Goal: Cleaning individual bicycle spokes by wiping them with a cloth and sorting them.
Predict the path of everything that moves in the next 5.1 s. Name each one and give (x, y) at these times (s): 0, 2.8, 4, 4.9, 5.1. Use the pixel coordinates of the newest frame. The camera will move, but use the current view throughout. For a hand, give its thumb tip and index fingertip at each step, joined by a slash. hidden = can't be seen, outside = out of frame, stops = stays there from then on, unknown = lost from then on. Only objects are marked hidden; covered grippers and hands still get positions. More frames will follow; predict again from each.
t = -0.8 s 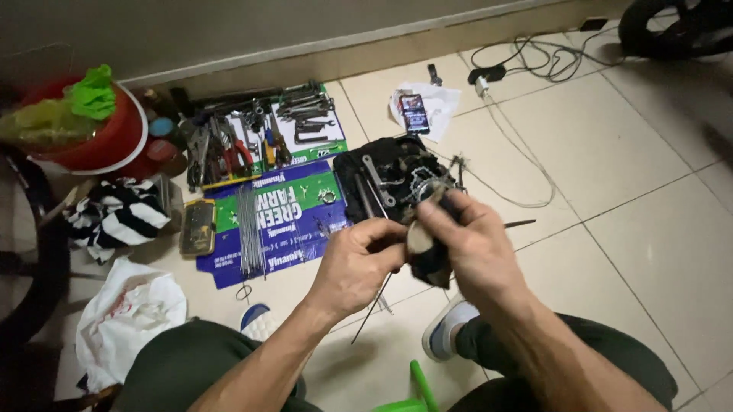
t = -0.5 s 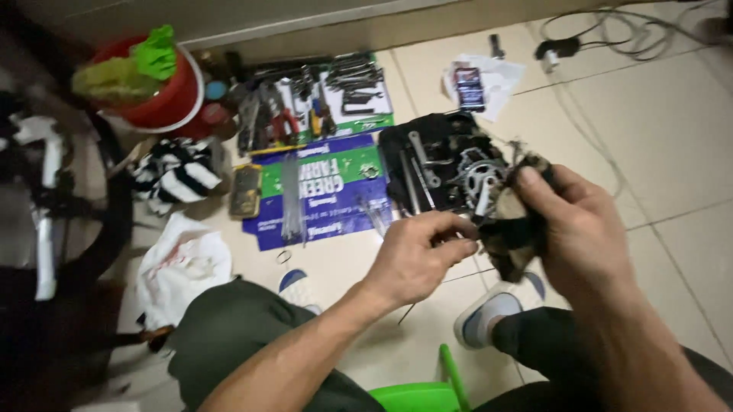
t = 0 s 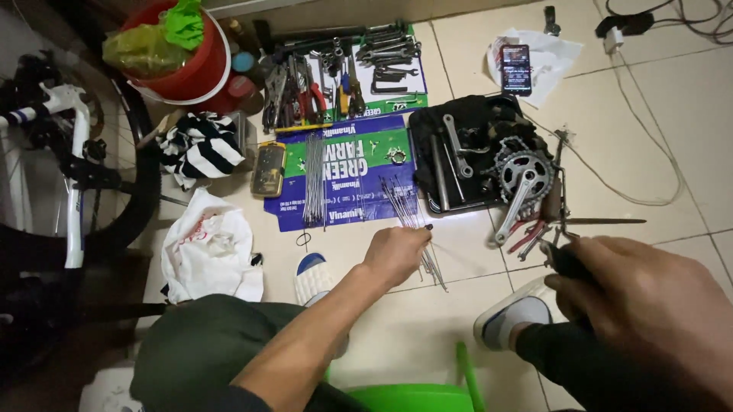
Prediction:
tan and black striped cloth: (573, 269) (556, 226) (518, 209) (522, 230) (515, 212)
thin metal bicycle spoke: hidden (407, 229) (530, 110) (564, 148) (535, 119)
left hand: (409, 247)/(414, 254) (400, 233)/(406, 230) (500, 201)/(505, 199) (557, 250)/(534, 221) (533, 216)/(517, 203)
right hand: (518, 331)/(585, 320) (572, 257)/(551, 227) (593, 206)/(560, 173) (551, 243)/(533, 210) (540, 253)/(521, 200)

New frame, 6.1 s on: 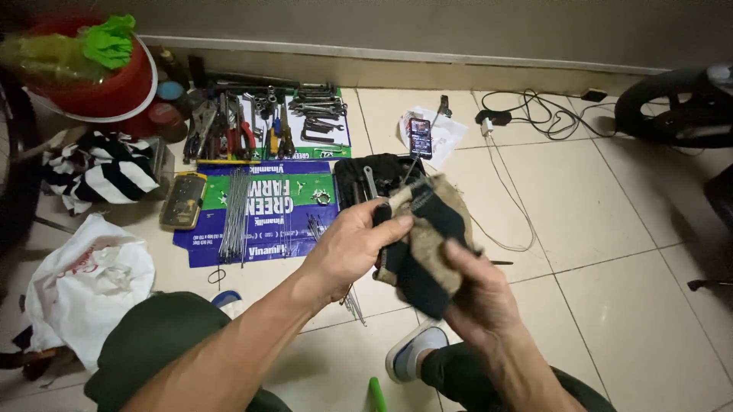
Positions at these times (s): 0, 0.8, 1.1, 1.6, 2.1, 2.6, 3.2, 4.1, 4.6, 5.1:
tan and black striped cloth: (428, 243) (438, 232) (459, 227) (506, 222) (472, 232) (461, 240) (553, 207) (521, 240) (495, 249) (489, 254)
thin metal bicycle spoke: (410, 172) (459, 223) (472, 223) (477, 238) (482, 223) (483, 214) (474, 221) (451, 240) (453, 241) (457, 242)
left hand: (414, 218)/(417, 224) (428, 248)/(428, 280) (414, 249)/(416, 252) (420, 267)/(430, 265) (424, 253)/(433, 252) (424, 246)/(436, 243) (396, 243)/(399, 234) (425, 248)/(416, 239) (458, 241)/(433, 245) (460, 243)/(428, 248)
right hand: (448, 242)/(428, 224) (454, 248)/(452, 216) (479, 225)/(483, 197) (537, 204)/(535, 186) (503, 205)/(504, 183) (488, 211)/(487, 197) (577, 222)/(581, 196) (496, 237)/(518, 227) (482, 243)/(506, 238) (477, 245)/(505, 247)

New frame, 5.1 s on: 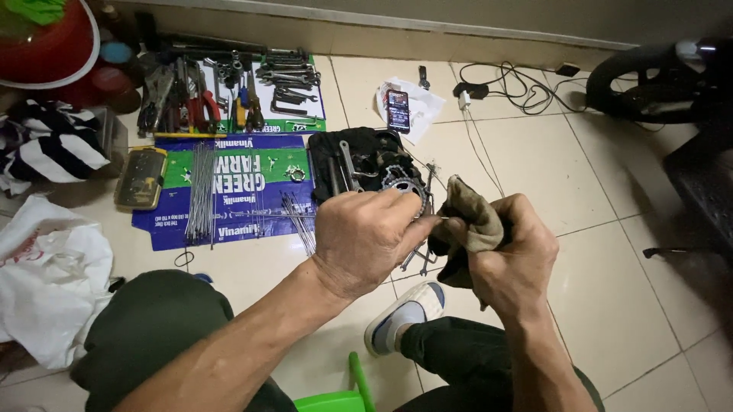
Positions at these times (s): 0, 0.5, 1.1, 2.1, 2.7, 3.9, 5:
tan and black striped cloth: (467, 229) (459, 232) (486, 224) (431, 217) (415, 227) (359, 309) (358, 241)
thin metal bicycle spoke: (435, 217) (435, 219) (428, 211) (450, 206) (445, 205) (340, 194) (340, 180)
left hand: (438, 218)/(406, 225) (430, 217)/(401, 227) (380, 214)/(388, 210) (409, 226)/(409, 222) (408, 225)/(409, 227) (344, 131)/(343, 119) (350, 154)/(337, 159)
right hand: (455, 220)/(483, 222) (453, 224)/(479, 226) (487, 195)/(501, 184) (452, 205)/(446, 194) (436, 201)/(430, 198) (353, 290)/(348, 304) (347, 221)/(341, 228)

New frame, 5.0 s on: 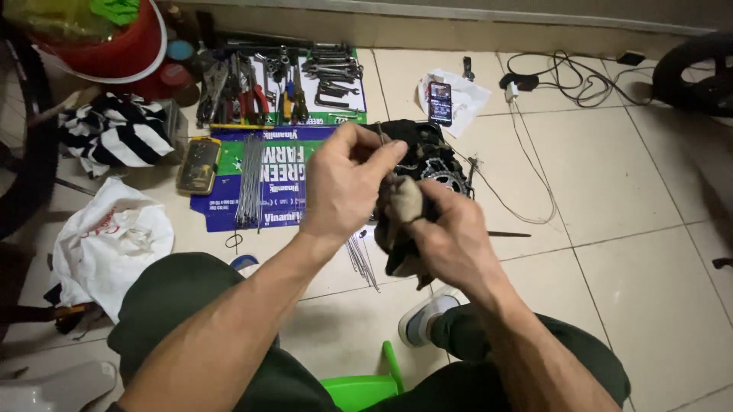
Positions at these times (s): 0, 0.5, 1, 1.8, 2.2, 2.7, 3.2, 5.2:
tan and black striped cloth: (403, 227) (390, 258) (439, 224) (526, 211) (533, 208) (518, 228) (533, 220) hidden
thin metal bicycle spoke: (388, 166) (357, 155) (387, 119) (482, 171) (480, 203) (455, 210) (450, 197) (301, 187)
left hand: (400, 141)/(386, 146) (370, 111)/(364, 113) (396, 144)/(398, 116) (426, 196)/(429, 192) (426, 208)/(416, 211) (410, 206)/(396, 220) (385, 200)/(386, 204) (301, 186)/(297, 191)
right hand: (394, 207)/(387, 214) (383, 240)/(386, 259) (429, 212)/(421, 217) (559, 150)/(551, 156) (540, 185)/(536, 182) (525, 205)/(510, 202) (534, 203)/(521, 196) unknown

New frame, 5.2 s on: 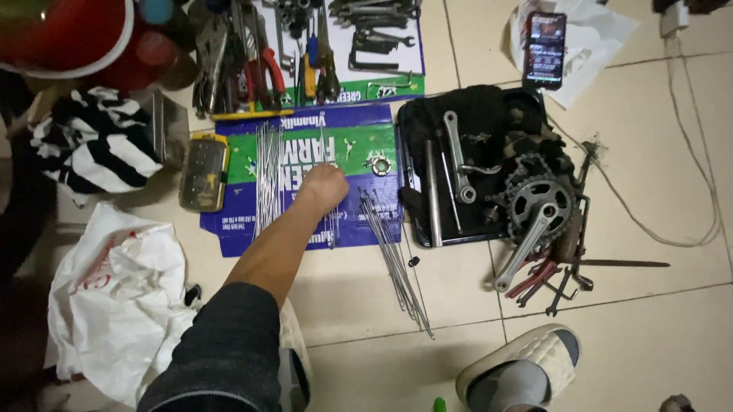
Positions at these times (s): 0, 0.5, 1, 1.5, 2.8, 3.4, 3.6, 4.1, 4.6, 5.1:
thin metal bicycle spoke: hidden hidden (384, 257) (383, 263) outside outside outside outside outside outside
left hand: (333, 189)/(329, 195) (401, 277)/(383, 291) (397, 278)/(392, 278) (391, 279)/(390, 278) outside outside outside outside outside outside

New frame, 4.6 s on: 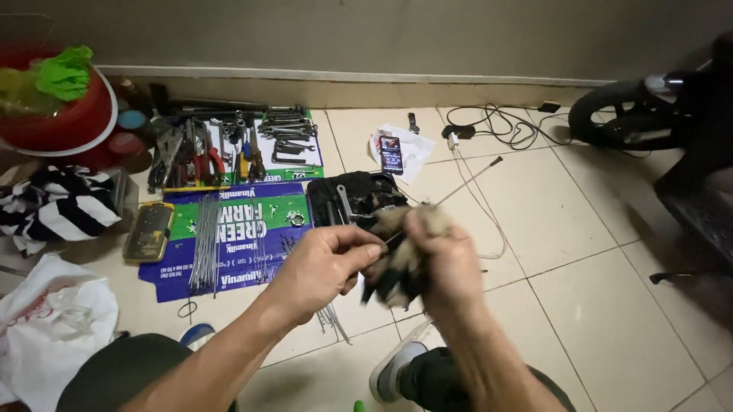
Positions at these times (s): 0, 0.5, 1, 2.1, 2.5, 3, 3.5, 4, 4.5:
tan and black striped cloth: (401, 254) (425, 241) (444, 233) (347, 321) (351, 276) (361, 304) (345, 317) (342, 326) (340, 281)
thin metal bicycle spoke: (428, 211) (421, 219) (428, 223) (325, 192) (330, 205) (310, 182) (296, 188) (286, 187) (293, 168)
left hand: (377, 251)/(385, 245) (369, 248)/(379, 242) (380, 255)/(387, 250) (334, 190)/(332, 179) (337, 200)/(336, 195) (318, 181)/(314, 180) (301, 175)/(298, 177) (286, 173)/(288, 170) (302, 178)/(302, 176)
right hand: (405, 206)/(405, 206) (437, 188)/(432, 190) (449, 189)/(442, 194) (328, 308)/(327, 319) (340, 273)/(341, 253) (341, 301)/(348, 277) (341, 314)/(342, 303) (339, 330)/(325, 302) (328, 272)/(325, 257)

